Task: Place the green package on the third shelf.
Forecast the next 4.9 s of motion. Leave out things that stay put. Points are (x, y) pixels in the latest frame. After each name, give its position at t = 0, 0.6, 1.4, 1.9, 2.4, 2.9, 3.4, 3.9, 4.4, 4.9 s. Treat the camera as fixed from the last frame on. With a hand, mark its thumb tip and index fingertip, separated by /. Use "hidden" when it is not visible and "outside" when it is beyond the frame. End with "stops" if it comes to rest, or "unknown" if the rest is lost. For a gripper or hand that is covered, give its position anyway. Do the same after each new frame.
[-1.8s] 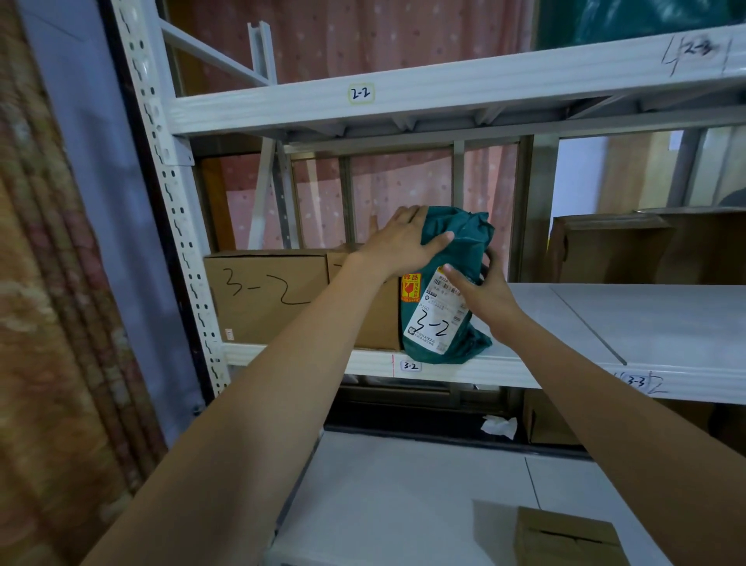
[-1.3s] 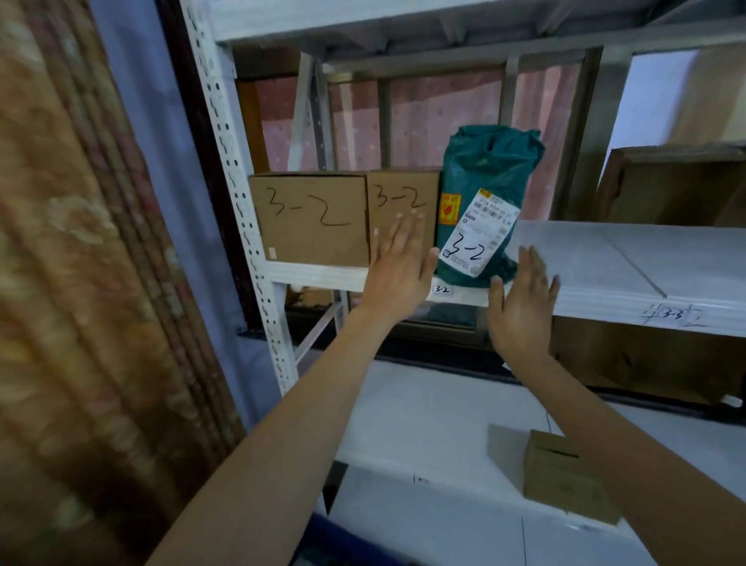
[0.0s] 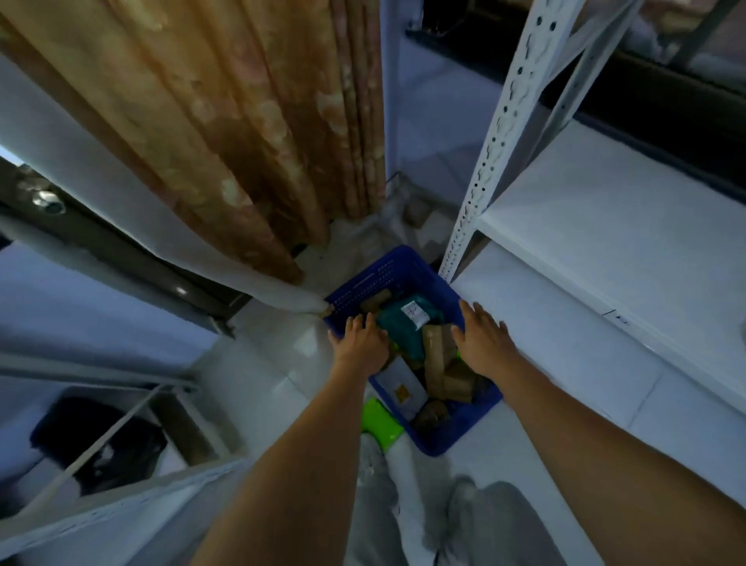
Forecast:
dark green mailer bag marked 3-4: (409, 323) (409, 321) (401, 320) (431, 264) (490, 205) (545, 211) outside hidden hidden hidden
left hand: (383, 327)/(369, 311) (395, 317)/(384, 304) (395, 314)/(385, 319) (427, 276)/(414, 260) (456, 147)/(410, 118) (514, 127)/(547, 65) outside unknown
right hand: (455, 326)/(464, 299) (412, 326)/(419, 320) (409, 323)/(407, 322) (451, 238)/(443, 254) (497, 223)/(519, 187) (557, 202)/(571, 148) outside unknown

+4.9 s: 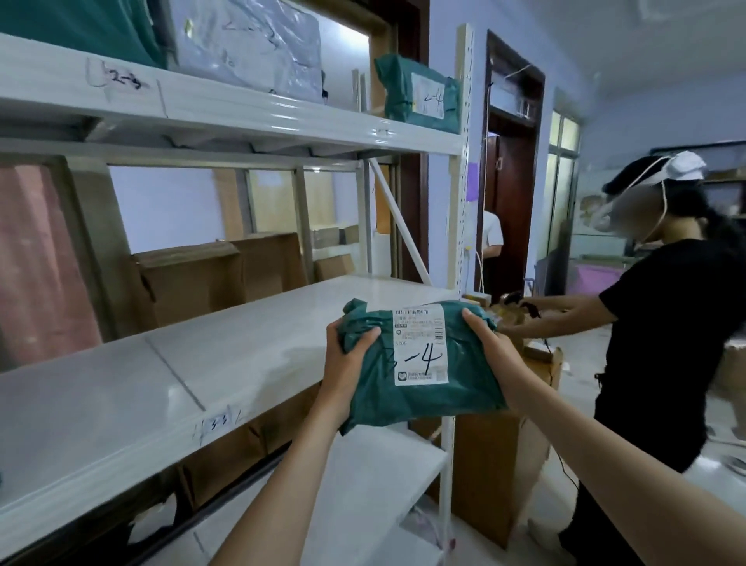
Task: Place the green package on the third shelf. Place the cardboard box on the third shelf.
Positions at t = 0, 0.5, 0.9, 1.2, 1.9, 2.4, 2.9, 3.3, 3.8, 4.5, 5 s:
dark green mailer bag marked 3-4: (422, 362) (439, 271) (454, 244) (446, 254) (443, 261) (439, 262) (414, 285) stops
left hand: (378, 328)/(358, 320) (404, 253)/(383, 248) (413, 234)/(387, 232) (419, 246)/(394, 243) (423, 258)/(394, 253) (392, 247)/(367, 245) (193, 416)/(137, 422) unknown
right hand: (459, 313)/(454, 329) (459, 240)/(451, 260) (448, 222)/(440, 246) (441, 229)/(443, 237) (419, 235)/(414, 246) (411, 229)/(408, 236) (240, 355)/(226, 345) outside unknown

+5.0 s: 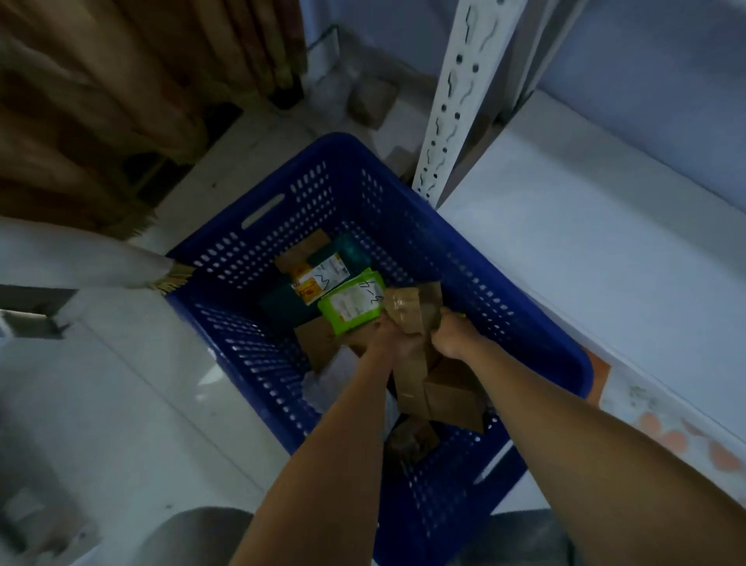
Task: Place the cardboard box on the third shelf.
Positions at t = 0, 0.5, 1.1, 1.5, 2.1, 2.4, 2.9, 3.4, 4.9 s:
left hand: (423, 331)/(398, 311) (415, 312)/(371, 298) unknown
right hand: (429, 330)/(430, 325) (435, 311)/(438, 294) unknown

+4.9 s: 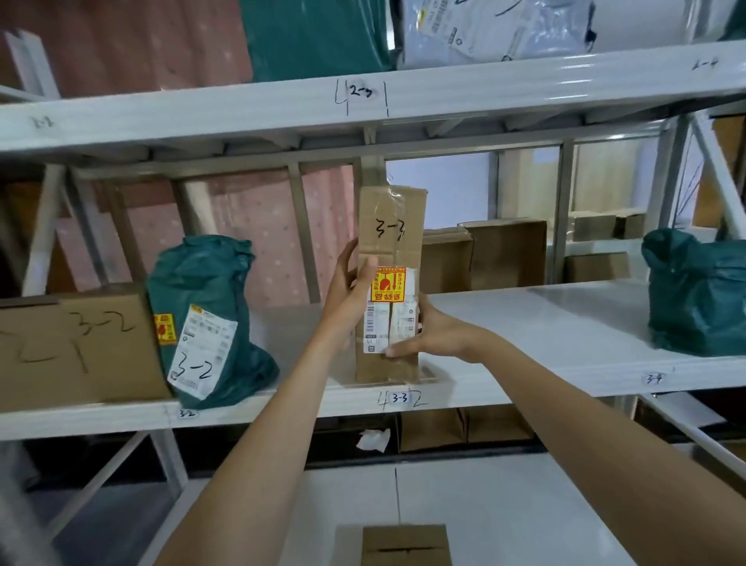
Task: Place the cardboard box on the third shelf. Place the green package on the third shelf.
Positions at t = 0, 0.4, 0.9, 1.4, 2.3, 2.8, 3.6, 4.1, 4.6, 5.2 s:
long cardboard box marked 3-3: (389, 286) (349, 292) stops
left hand: (379, 259)/(362, 240) (360, 336)/(333, 296) (358, 378)/(341, 323) (358, 383)/(346, 334) outside outside outside outside outside outside
right hand: (384, 357)/(393, 294) (352, 358)/(370, 307) (354, 375)/(368, 327) (346, 380)/(369, 327) outside outside outside outside outside outside

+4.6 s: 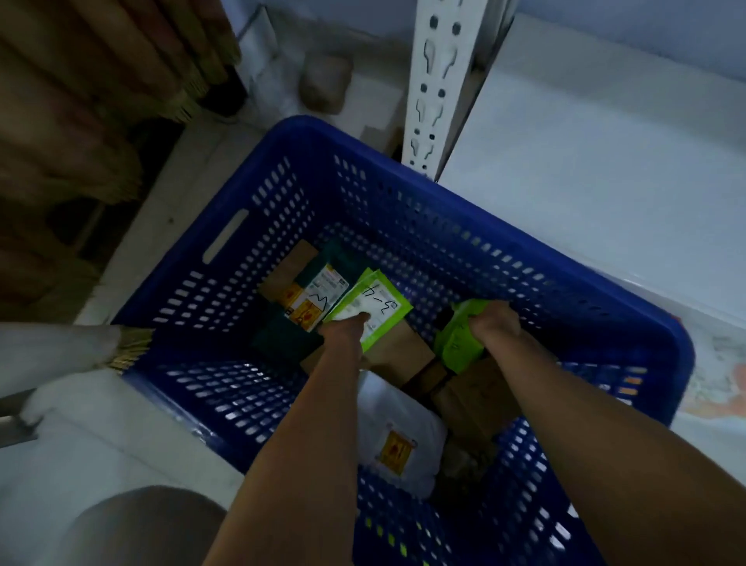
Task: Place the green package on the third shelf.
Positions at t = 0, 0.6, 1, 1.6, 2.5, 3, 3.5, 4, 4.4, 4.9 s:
lime green packet marked 3-4: (369, 310) (319, 317) hidden hidden hidden hidden hidden hidden hidden hidden
lime green packet marked 3-3: (462, 335) (478, 316) hidden hidden hidden hidden hidden hidden hidden hidden
left hand: (372, 323)/(362, 328) (332, 312)/(322, 311) unknown
right hand: (472, 319)/(502, 307) (492, 313)/(498, 312) unknown

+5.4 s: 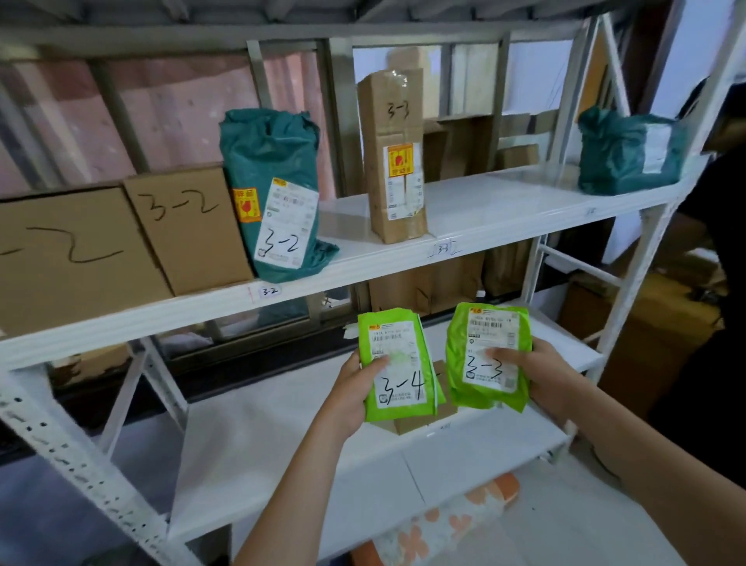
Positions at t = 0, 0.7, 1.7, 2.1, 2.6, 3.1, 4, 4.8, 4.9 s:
lime green packet marked 3-4: (396, 364) (528, 283) (579, 177) (580, 184) stops
lime green packet marked 3-3: (490, 356) (615, 288) (653, 182) (657, 171) (611, 174) (524, 203) (469, 195) (444, 209) (444, 209)
left hand: (390, 361)/(390, 349) (517, 281)/(510, 272) (566, 181)/(557, 181) (573, 189)/(551, 189) (570, 158)/(560, 170) (543, 227)/(516, 213) (462, 221)/(457, 198) (468, 244)/(458, 210) (469, 245)/(459, 209)
right hand: (487, 357)/(485, 342) (616, 287)/(612, 275) (652, 180)/(649, 170) (659, 170)/(652, 159) (611, 172)/(604, 161) (529, 175)/(510, 194) (470, 206)/(467, 203) (454, 212)/(443, 203) (455, 207)/(442, 201)

